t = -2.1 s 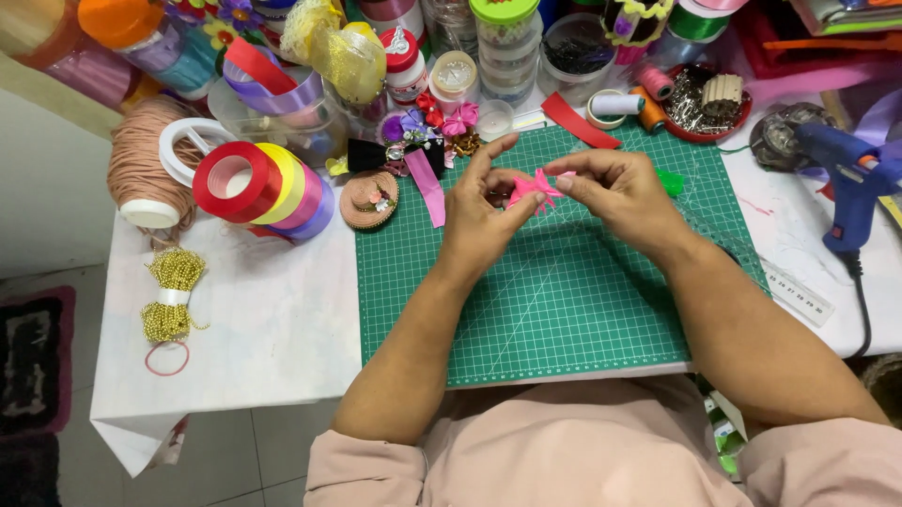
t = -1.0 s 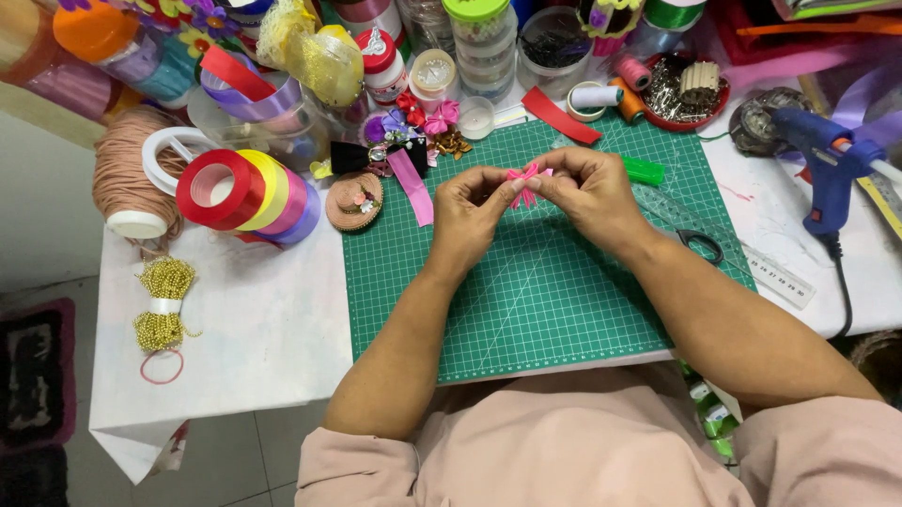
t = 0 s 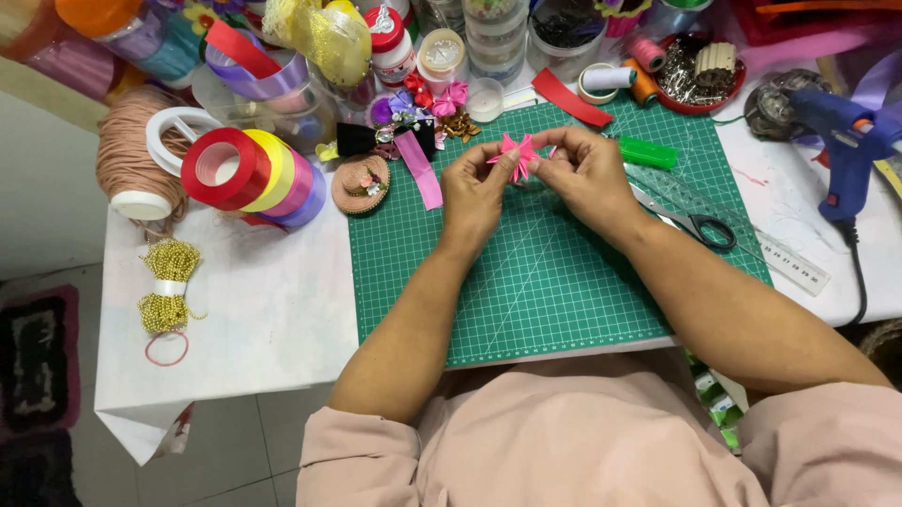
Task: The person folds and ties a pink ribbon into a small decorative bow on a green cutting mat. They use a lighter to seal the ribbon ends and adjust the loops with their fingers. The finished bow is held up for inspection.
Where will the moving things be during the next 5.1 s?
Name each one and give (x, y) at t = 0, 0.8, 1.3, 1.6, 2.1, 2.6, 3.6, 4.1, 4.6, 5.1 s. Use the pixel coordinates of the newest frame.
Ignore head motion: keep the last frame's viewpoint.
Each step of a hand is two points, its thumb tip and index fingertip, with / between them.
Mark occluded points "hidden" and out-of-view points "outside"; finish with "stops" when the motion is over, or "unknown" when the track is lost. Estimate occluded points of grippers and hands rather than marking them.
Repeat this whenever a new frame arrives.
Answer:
pink ribbon bow: (516, 155) (427, 120) (430, 121) (492, 140) (517, 148) stops
left hand: (522, 148)/(522, 143) (412, 117)/(414, 111) (417, 117)/(417, 113) (487, 136)/(486, 130) (522, 152)/(520, 140) stops
right hand: (529, 167)/(530, 151) (522, 189)/(512, 185) (520, 196)/(511, 191) (574, 142)/(545, 146) (538, 153)/(529, 146) (535, 157)/(528, 148) (531, 159)/(526, 153) (524, 159)/(522, 151) stops

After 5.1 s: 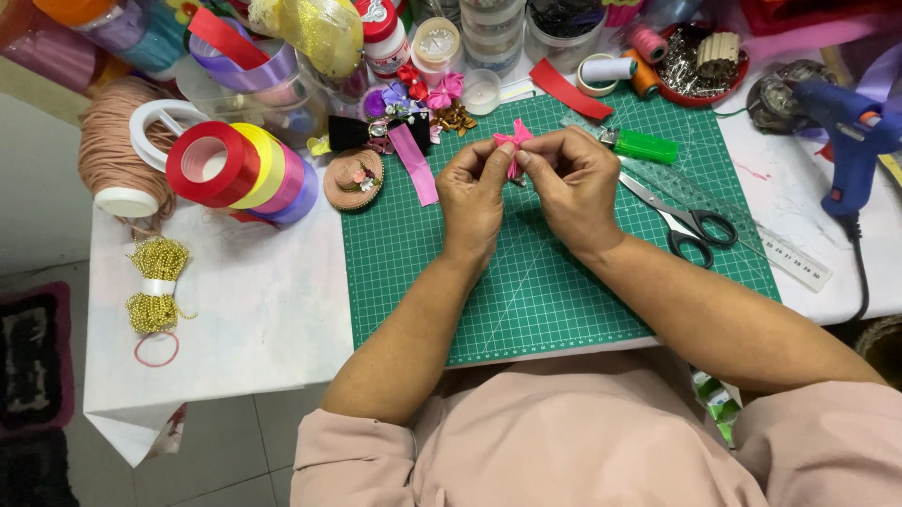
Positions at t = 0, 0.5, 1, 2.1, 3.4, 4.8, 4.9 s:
pink ribbon bow: (513, 142) (500, 137) (512, 143) (540, 166) (517, 147) (515, 137) (513, 138)
left hand: (513, 143)/(516, 139) (498, 136)/(501, 133) (515, 142)/(513, 136) (539, 166)/(538, 164) (510, 143)/(513, 148) (533, 157)/(516, 129) (528, 152)/(514, 131)
right hand: (516, 150)/(520, 142) (513, 158)/(509, 140) (521, 156)/(521, 151) (589, 93)/(589, 102) (605, 64)/(612, 71) (537, 146)/(532, 146) (535, 149)/(534, 144)

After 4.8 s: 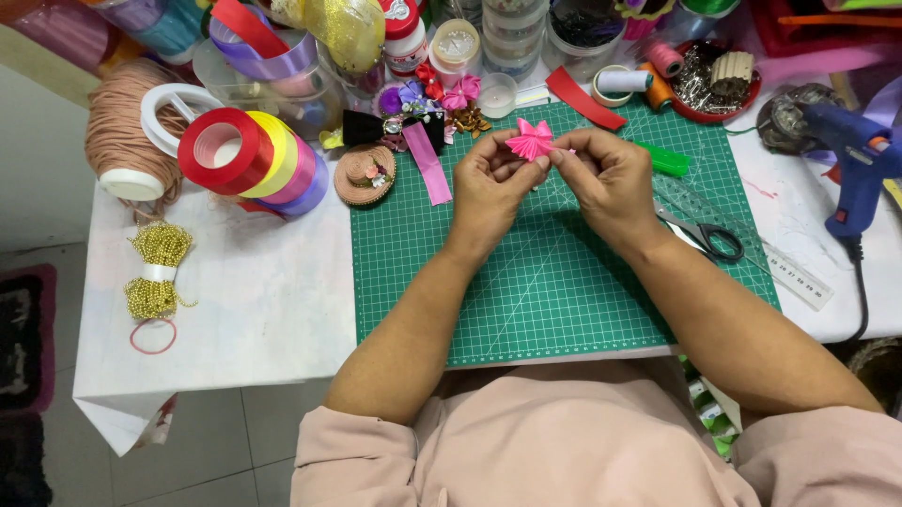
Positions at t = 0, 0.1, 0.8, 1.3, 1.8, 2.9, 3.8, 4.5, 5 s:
pink ribbon bow: (531, 141) (530, 141) (523, 146) (541, 149) (541, 152) (542, 172) (546, 187) (537, 186) (538, 184)
sewing needle with thread: hidden hidden hidden hidden hidden (583, 131) hidden hidden (601, 121)
left hand: (548, 161)/(532, 133) (544, 156)/(531, 135) (532, 159)/(521, 148) (548, 162)/(540, 139) (550, 162)/(546, 137) (551, 167)/(557, 158) (554, 178)/(562, 184) (554, 182)/(553, 184) (551, 181)/(554, 178)
right hand: (553, 151)/(549, 151) (551, 153)/(550, 149) (558, 144)/(559, 145) (565, 157)/(561, 129) (554, 166)/(557, 153) (586, 127)/(585, 129) (637, 98)/(638, 117) (627, 102)/(631, 123) (603, 134)/(603, 124)

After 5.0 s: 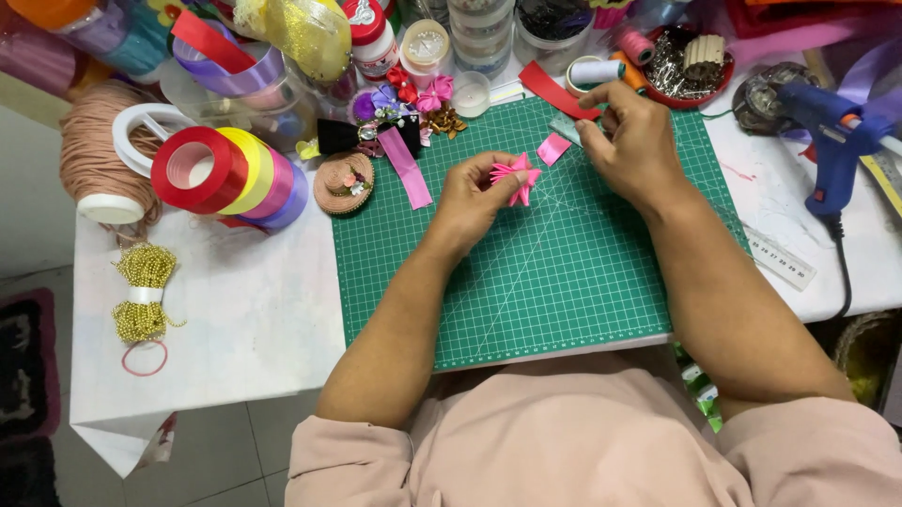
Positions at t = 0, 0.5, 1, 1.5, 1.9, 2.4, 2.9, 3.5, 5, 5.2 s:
pink ribbon bow: (517, 177) (512, 171) (516, 180) (516, 181) (513, 179) (513, 173) (508, 156) (510, 159) (527, 127) (532, 128)
sewing needle with thread: (578, 110) (539, 153) (537, 173) (534, 174) (536, 178) (535, 172) (536, 154) (535, 155) hidden hidden
left hand: (530, 174)/(533, 171) (520, 167)/(519, 160) (527, 178)/(529, 169) (527, 178)/(529, 171) (526, 176)/(527, 167) (524, 168)/(524, 159) (525, 156)/(522, 145) (522, 157)/(522, 147) (530, 140)/(521, 129) (536, 139)/(529, 128)
right hand: (581, 123)/(580, 112) (551, 148)/(532, 145) (543, 176)/(535, 168) (542, 176)/(530, 171) (538, 176)/(530, 172) (535, 174)/(530, 167) (526, 159)/(518, 153) (528, 156)/(524, 153) (547, 140)/(539, 124) (539, 141)/(543, 122)

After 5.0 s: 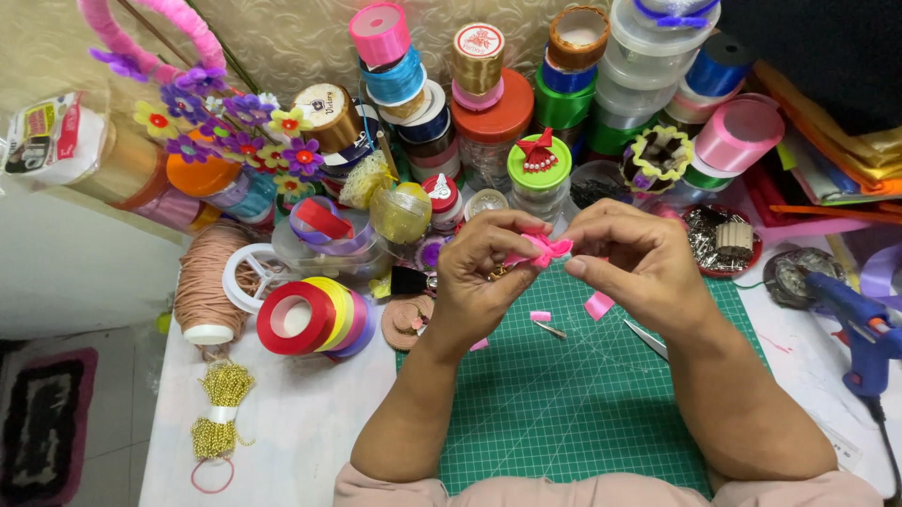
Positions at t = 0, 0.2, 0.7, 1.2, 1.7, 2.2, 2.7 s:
left hand: (548, 261)/(540, 253) (553, 262)/(547, 254) (555, 262)/(550, 242) (551, 254)/(552, 241) (549, 246)/(545, 232) (546, 244)/(543, 226) (543, 249)/(538, 242)
right hand: (562, 261)/(555, 247) (556, 263)/(559, 247) (558, 257)/(561, 250) (557, 245)/(556, 249) (550, 233)/(549, 235) (558, 223)/(553, 223) (598, 209)/(606, 200)

